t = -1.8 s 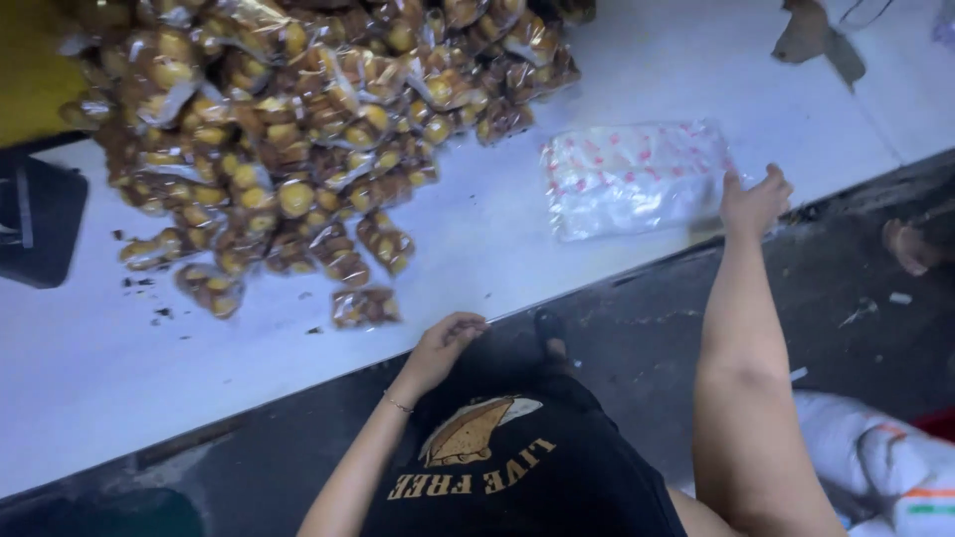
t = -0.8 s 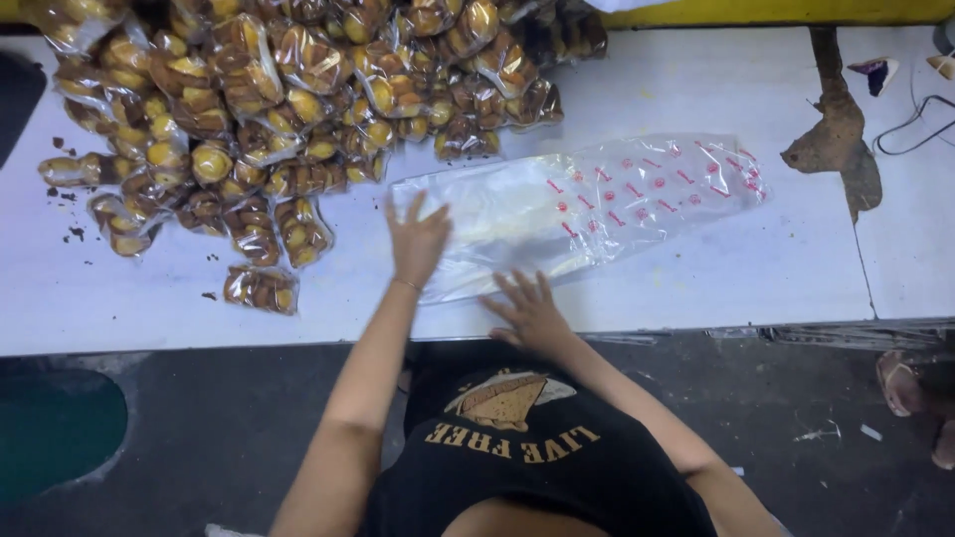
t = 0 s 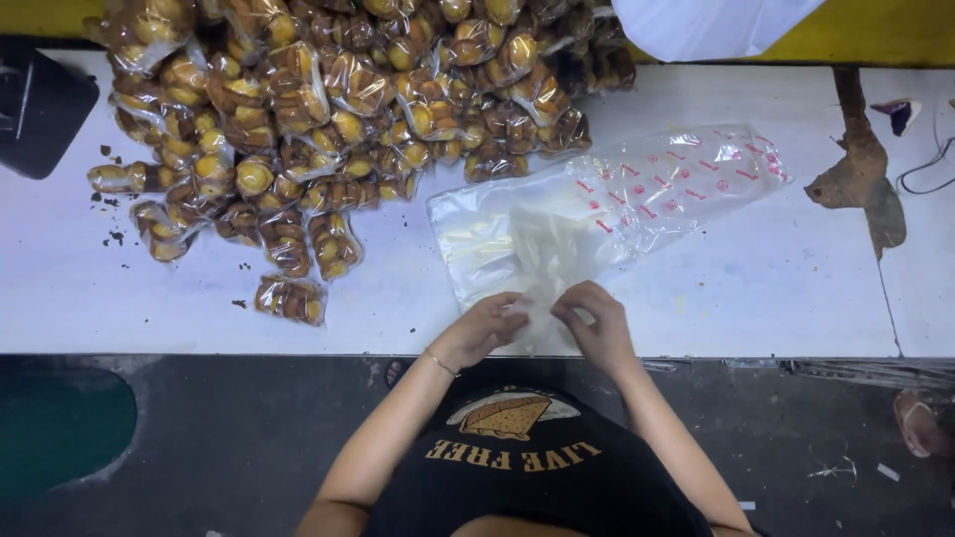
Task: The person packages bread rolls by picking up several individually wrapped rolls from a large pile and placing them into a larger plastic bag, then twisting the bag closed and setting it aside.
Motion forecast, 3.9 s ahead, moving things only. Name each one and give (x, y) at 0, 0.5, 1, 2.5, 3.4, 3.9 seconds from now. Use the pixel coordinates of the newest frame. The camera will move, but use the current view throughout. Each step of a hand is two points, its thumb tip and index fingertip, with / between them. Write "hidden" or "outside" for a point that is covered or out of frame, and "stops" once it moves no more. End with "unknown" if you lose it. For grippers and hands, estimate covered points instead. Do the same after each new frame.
clear plastic bag: (545, 276) (559, 234) (508, 317) (411, 233) (436, 314) (410, 320)
left hand: (528, 314)/(534, 301) (369, 320)/(354, 299) (482, 308)/(474, 303) (355, 266)/(358, 252) (389, 348)/(400, 341) (374, 359)/(362, 340)
right hand: (550, 309)/(553, 309) (759, 209)/(770, 205) (520, 288)/(526, 265) (496, 274)/(507, 287) (500, 320)/(461, 319) (477, 319)/(464, 310)

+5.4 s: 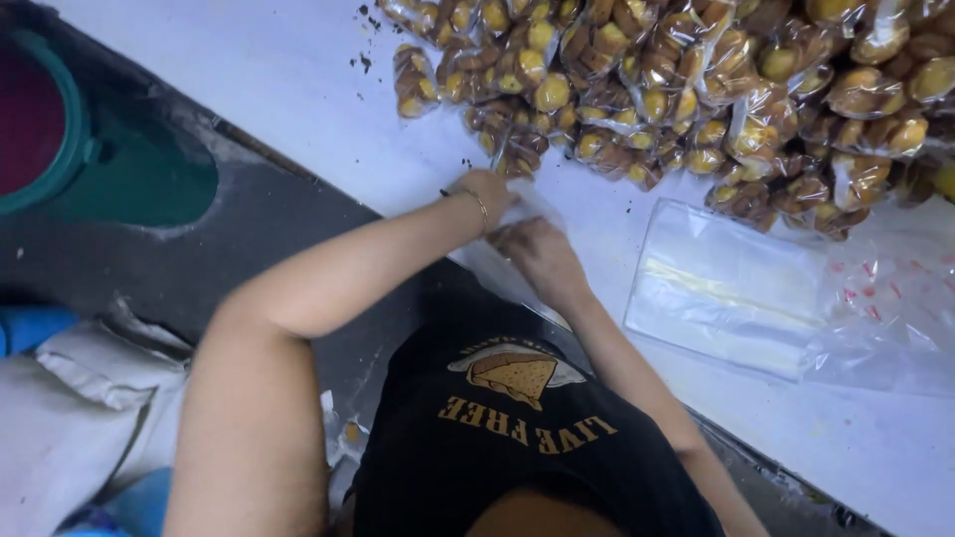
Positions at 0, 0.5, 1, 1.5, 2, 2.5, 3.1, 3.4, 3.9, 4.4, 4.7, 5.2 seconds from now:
clear plastic bag: (510, 246) (475, 256) (375, 252) (357, 229) (422, 243) (528, 236) (572, 249) (543, 263) (546, 246) (540, 264) (548, 264) (552, 249)
wrapped bread roll pack: (507, 239) (460, 265) (376, 249) (359, 238) (415, 241) hidden hidden hidden hidden hidden hidden hidden
wrapped bread roll pack: (522, 152) (522, 152) (522, 152) (515, 170) (619, 243) (520, 243) hidden hidden hidden hidden hidden hidden
wrapped bread roll pack: hidden hidden hidden hidden hidden hidden hidden hidden hidden hidden (673, 68) (614, 227)
left hand: (511, 207)/(498, 200) (451, 245)/(460, 261) (359, 205)/(390, 217) (356, 194)/(387, 203) (424, 200)/(471, 201) (505, 179)/(557, 183) (631, 247)/(677, 238) (509, 188)/(543, 179) (492, 181)/(526, 184) (505, 211)/(528, 212) (504, 212)/(531, 213) (502, 187)/(533, 176)
right hand: (522, 254)/(525, 248) (477, 261)/(476, 257) (579, 169)/(598, 145) (487, 187)/(520, 151) (544, 258)/(582, 198) (567, 201)/(560, 183) (587, 252)/(609, 240) (514, 224)/(512, 226) (518, 238)/(512, 248) (684, 67)/(698, 26) (615, 72)/(692, 14) (607, 247)/(626, 200)

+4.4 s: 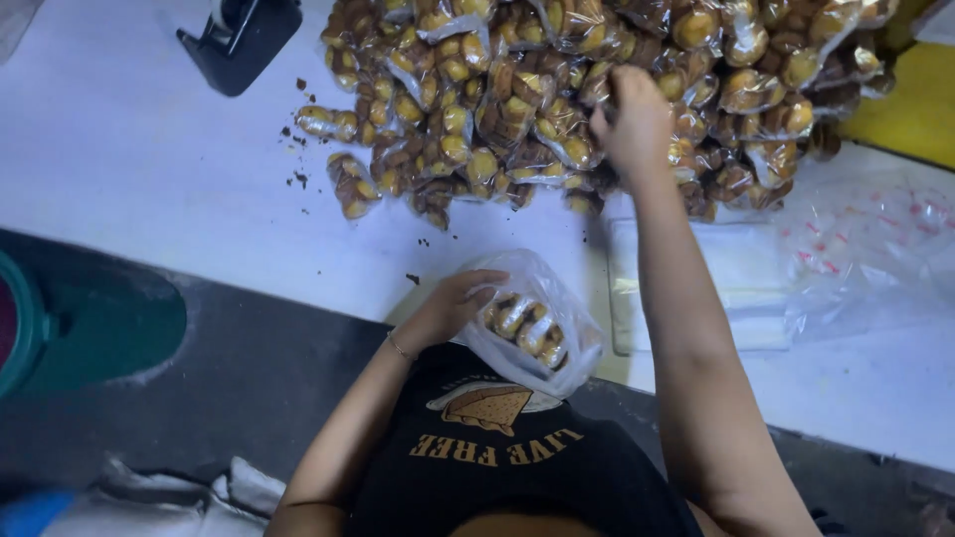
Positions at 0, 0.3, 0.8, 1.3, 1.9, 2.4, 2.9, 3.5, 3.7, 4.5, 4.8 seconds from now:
clear plastic bag: (530, 325) (537, 325) (537, 313) (528, 298) (567, 317) (542, 298) (517, 284) (567, 296) (616, 338) (566, 288) (585, 297)
wrapped bread roll pack: hidden (591, 119) (584, 263) (526, 272) (562, 312) (538, 298) hidden hidden hidden hidden hidden
wrapped bread roll pack: hidden hidden hidden hidden (663, 123) (591, 267) (526, 281) hidden hidden hidden hidden
left hand: (483, 287)/(503, 279) (482, 290)/(507, 281) (474, 270)/(498, 252) (494, 233)/(518, 228) (535, 266)/(564, 248) (524, 245)/(551, 226) (529, 246)/(562, 213) (635, 286)/(665, 230) (614, 305)/(648, 238) (598, 178)/(625, 164) (542, 283)/(546, 270)
right hand: (601, 118)/(601, 81) (542, 137)/(592, 71) (584, 284)/(588, 237) (557, 276)/(559, 250) (607, 155)/(673, 102) (590, 295)/(609, 249) (559, 297)/(538, 272) (632, 322)/(652, 307) (597, 318)/(592, 305) (558, 252)/(555, 253) (617, 336)/(623, 295)

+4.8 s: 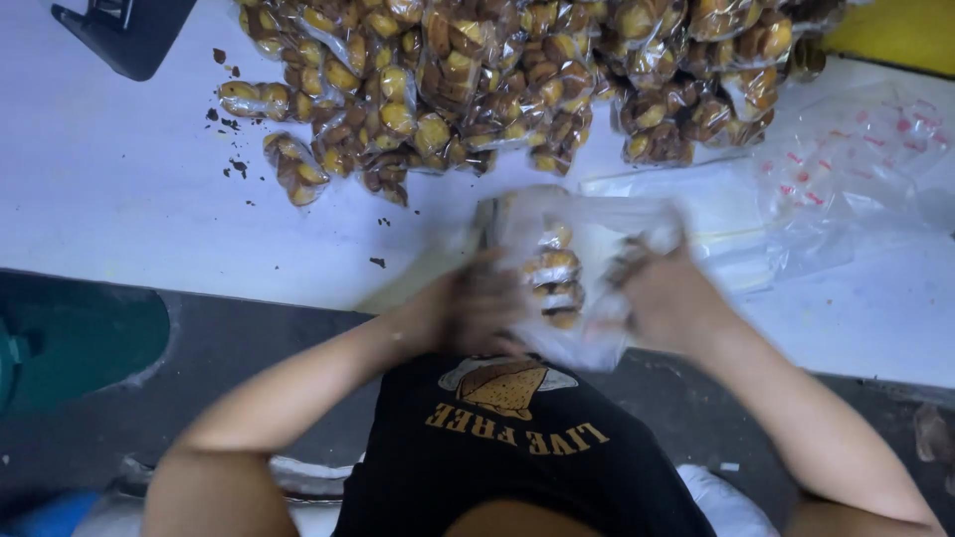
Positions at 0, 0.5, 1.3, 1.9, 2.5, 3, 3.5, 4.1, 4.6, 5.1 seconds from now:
clear plastic bag: (560, 276) (547, 277) (532, 288) (540, 288) (540, 302) (515, 262) (506, 273) (524, 275) (266, 220) (47, 172)
left hand: (513, 266)/(516, 253) (506, 266)/(503, 264) (543, 246)/(541, 283) (535, 265)/(520, 268) (502, 253)/(499, 253) (533, 288)/(520, 286) (521, 273)/(519, 272) (546, 273)/(519, 262) unknown
right hand: (596, 313)/(600, 268) (602, 227)/(573, 224) (575, 239)/(563, 220) (537, 255)/(522, 240) (558, 285)/(551, 287) (540, 268)/(539, 236) (535, 265)/(532, 261) (568, 249)/(565, 232) (531, 292)/(525, 286) (602, 230)/(617, 232)

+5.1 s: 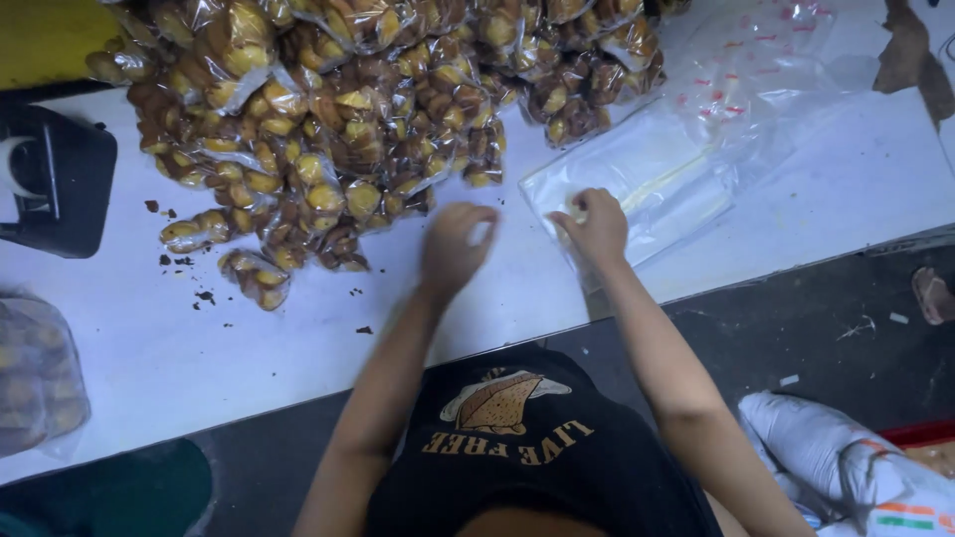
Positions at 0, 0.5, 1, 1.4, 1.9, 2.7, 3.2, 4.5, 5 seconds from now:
clear plastic bag: hidden (624, 201) (839, 207) (689, 228) (577, 308) (502, 256) (505, 280) (447, 345) (481, 334)
wrapped bread roll pack: hidden hidden hidden hidden hidden hidden hidden (451, 91) (462, 202)
left hand: (475, 246)/(471, 235) (556, 207)/(550, 199) (621, 230)/(619, 196) (655, 233)/(642, 199) (521, 259)/(523, 247) (452, 297)/(456, 298) (509, 317)/(499, 299) (393, 342)/(392, 340) (424, 319)/(425, 311)
right hand: (557, 217)/(571, 214) (628, 198)/(626, 201) outside (699, 184)/(692, 200) (536, 269)/(535, 225) (574, 258)/(599, 265) (530, 292)/(525, 268) (446, 130)/(440, 90) (494, 232)/(453, 174)

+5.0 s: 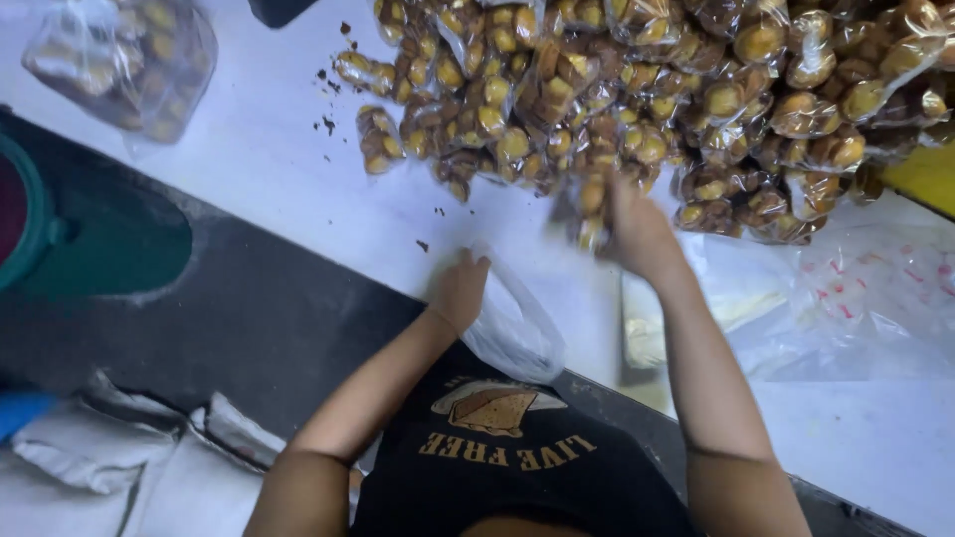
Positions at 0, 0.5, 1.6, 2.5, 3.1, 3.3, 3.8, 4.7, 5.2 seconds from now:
clear plastic bag: (510, 321) (508, 277) (409, 258) (516, 340) (537, 311) (530, 316) (522, 298) (514, 290) (523, 305)
wrapped bread roll pack: (586, 206) (522, 301) (401, 276) (513, 336) hidden hidden hidden hidden hidden
wrapped bread roll pack: hidden (627, 201) (570, 237) (578, 242) (528, 336) (525, 316) hidden hidden hidden
wrapped bread roll pack: hidden hidden hidden hidden hidden hidden hidden (585, 51) (628, 156)
left hand: (476, 274)/(481, 268) (490, 243)/(478, 236) (383, 255)/(407, 252) (493, 305)/(514, 305) (543, 314)/(577, 303) (500, 265)/(538, 260) (571, 301)/(595, 278) (473, 246)/(497, 236) (476, 266)/(498, 248)
right hand: (590, 250)/(599, 178) (526, 314)/(509, 293) (573, 231)/(582, 218) (574, 271)/(590, 211) (507, 325)/(496, 284) (599, 239)/(593, 221) (554, 311)/(570, 308) (534, 113)/(542, 68) (591, 191)/(629, 165)

